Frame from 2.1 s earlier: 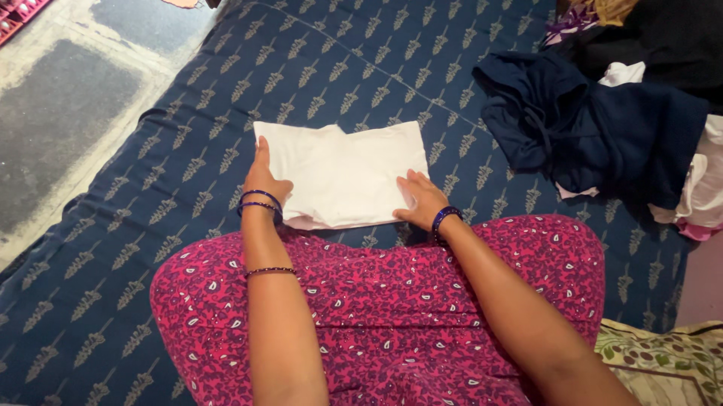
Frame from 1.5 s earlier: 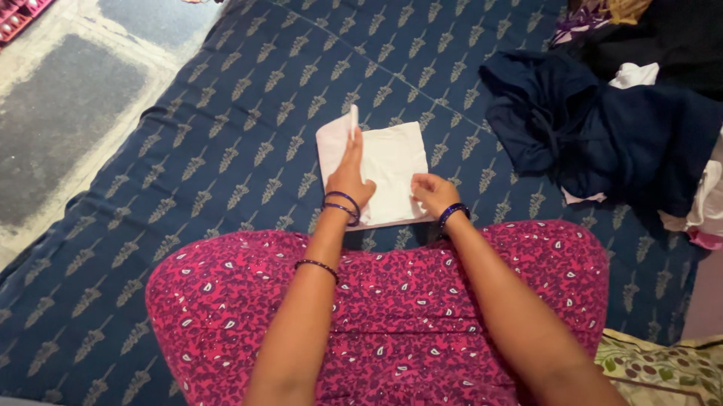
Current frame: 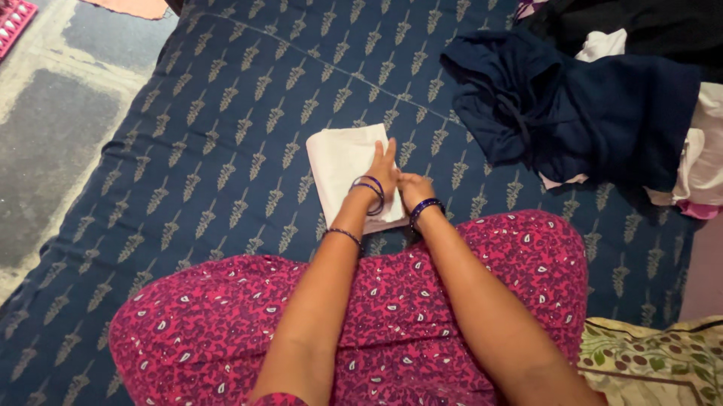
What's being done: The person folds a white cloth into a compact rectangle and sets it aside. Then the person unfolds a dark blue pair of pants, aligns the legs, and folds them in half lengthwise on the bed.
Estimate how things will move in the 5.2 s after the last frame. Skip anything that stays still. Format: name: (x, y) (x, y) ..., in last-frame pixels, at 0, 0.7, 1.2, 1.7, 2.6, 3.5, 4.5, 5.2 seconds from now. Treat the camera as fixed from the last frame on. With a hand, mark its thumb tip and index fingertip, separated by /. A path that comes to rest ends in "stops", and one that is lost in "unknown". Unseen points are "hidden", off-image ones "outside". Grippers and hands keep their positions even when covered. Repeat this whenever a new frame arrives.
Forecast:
left hand: (394, 175)/(392, 131) (375, 210)/(364, 175) (356, 196)/(345, 167) (354, 167)/(329, 139) (379, 132)/(385, 108) (353, 210)/(339, 172) (350, 253)/(349, 227) (349, 222)/(341, 217)
right hand: (400, 181)/(392, 175) (400, 202)/(405, 187) (359, 199)/(361, 170) (348, 213)/(362, 172) (351, 217)/(367, 183) (351, 220)/(365, 182) (319, 205)/(316, 178) (350, 169)/(354, 138)

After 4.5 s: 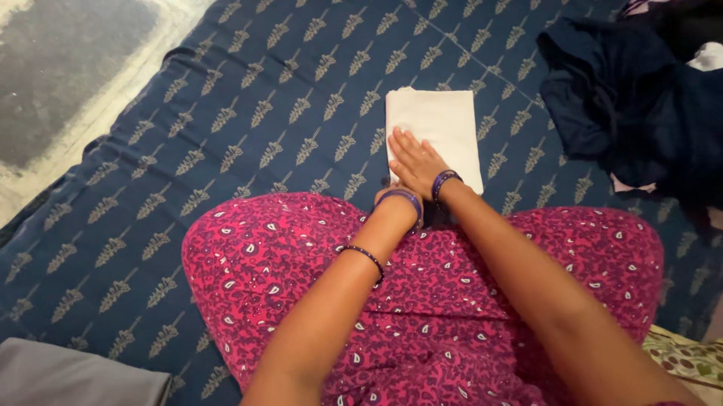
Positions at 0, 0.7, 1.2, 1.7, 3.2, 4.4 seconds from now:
folded white cloth: (435, 142) (429, 144) (437, 144) (451, 97) (427, 148) (427, 151)
left hand: (414, 219)/(412, 193) (416, 188)/(405, 181) (419, 140)/(413, 135) (442, 156)/(460, 127) (425, 187)/(384, 121) (421, 157)/(373, 120)
right hand: (394, 164)/(392, 136) (433, 133)/(443, 102) (526, 153)/(529, 134) (545, 140)/(538, 129) (444, 137)/(463, 105) (451, 156)/(478, 125)

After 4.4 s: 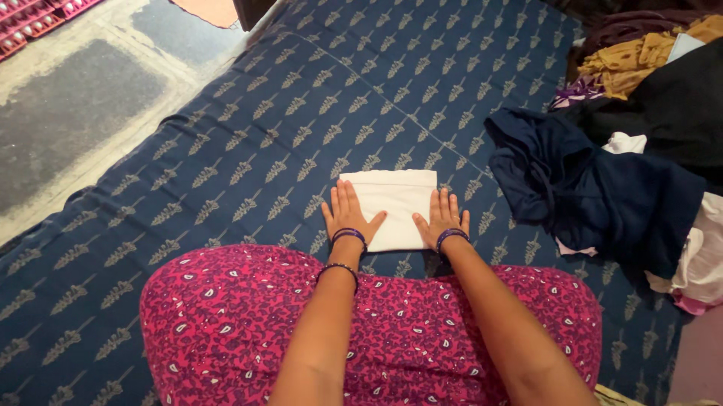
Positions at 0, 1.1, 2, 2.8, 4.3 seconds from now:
folded white cloth: (392, 210) (391, 209) (397, 208) (387, 198) (384, 197)
left hand: (386, 215)/(344, 181) (386, 226)/(346, 181) (362, 214)/(336, 205) (368, 188)/(372, 180) (411, 232)/(398, 198)
right hand: (414, 215)/(437, 190) (401, 193)/(419, 173) (459, 206)/(464, 196) (435, 218)/(432, 212) (419, 216)/(422, 210)

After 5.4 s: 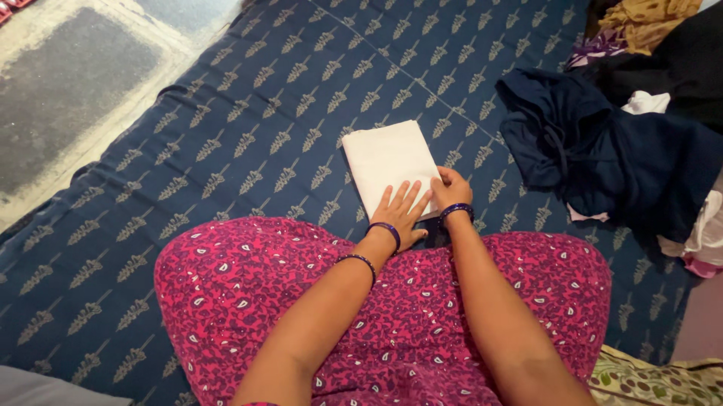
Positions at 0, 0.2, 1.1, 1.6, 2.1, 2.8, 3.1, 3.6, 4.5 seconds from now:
left hand: (426, 235)/(428, 192) (427, 233)/(431, 193) (427, 236)/(431, 193) (410, 201)/(401, 166) (394, 204)/(391, 172) (378, 164)/(357, 138) (371, 171)/(354, 141) (373, 167)/(349, 143) (392, 185)/(346, 154)
right hand: (436, 180)/(439, 171) (427, 153)/(427, 146) (432, 180)/(436, 171) (436, 197)/(446, 185) (393, 172)/(398, 151) (390, 181)/(413, 148) (369, 166)/(378, 138) (375, 158)/(384, 132) (392, 176)/(432, 150)

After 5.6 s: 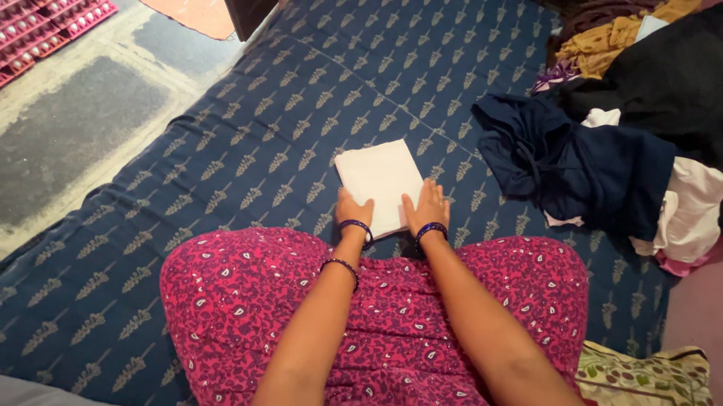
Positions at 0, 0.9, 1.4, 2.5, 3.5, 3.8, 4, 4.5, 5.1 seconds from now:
folded white cloth: (382, 187) (414, 185) (437, 188) (275, 189) outside outside outside outside (46, 288)
left hand: (372, 198)/(347, 190) (460, 217)/(452, 185) (358, 187)/(343, 187) (257, 223)/(251, 181) outside outside outside outside (135, 228)/(112, 219)
right hand: (403, 198)/(430, 179) (442, 178)/(420, 167) (471, 177)/(440, 156) (411, 170)/(356, 164) (275, 259)/(244, 260) (271, 264)/(239, 266) (274, 264)/(245, 262) (282, 270)/(256, 265) (298, 248)/(268, 249)

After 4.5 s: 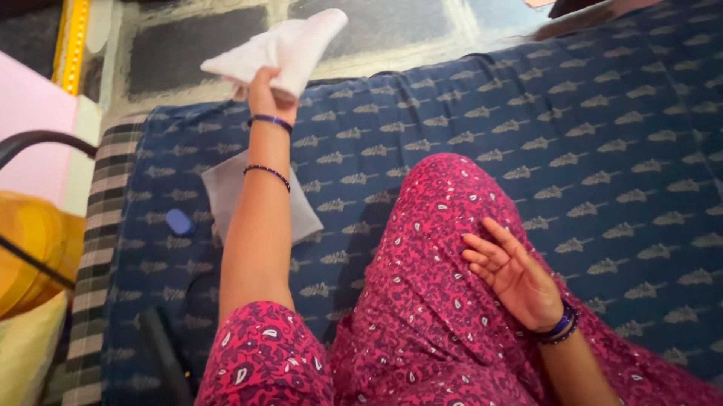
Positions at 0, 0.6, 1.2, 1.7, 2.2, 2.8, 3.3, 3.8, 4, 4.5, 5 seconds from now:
folded white cloth: (277, 54) (320, 120) stops
dark blue pants: outside outside outside outside outside (687, 248) (684, 245) (637, 231) (631, 232) (646, 232) (682, 240)
left hand: (274, 74)/(274, 61) (418, 125)/(408, 107) (611, 236)/(612, 234) (615, 247)/(613, 243) (628, 232)/(617, 232) (633, 176)/(613, 170) (612, 199)/(604, 181) (638, 263)/(640, 223) (620, 233)/(608, 230) (661, 241)/(652, 211) (637, 185)/(623, 173)
right hand: (519, 245)/(486, 221) (551, 239)/(512, 218) outside outside (605, 291)/(597, 274) (682, 302)/(711, 309) (717, 314)/(722, 295) (579, 323)/(566, 301) (635, 303)/(610, 297) (636, 285)/(656, 265) (653, 277)/(681, 258)

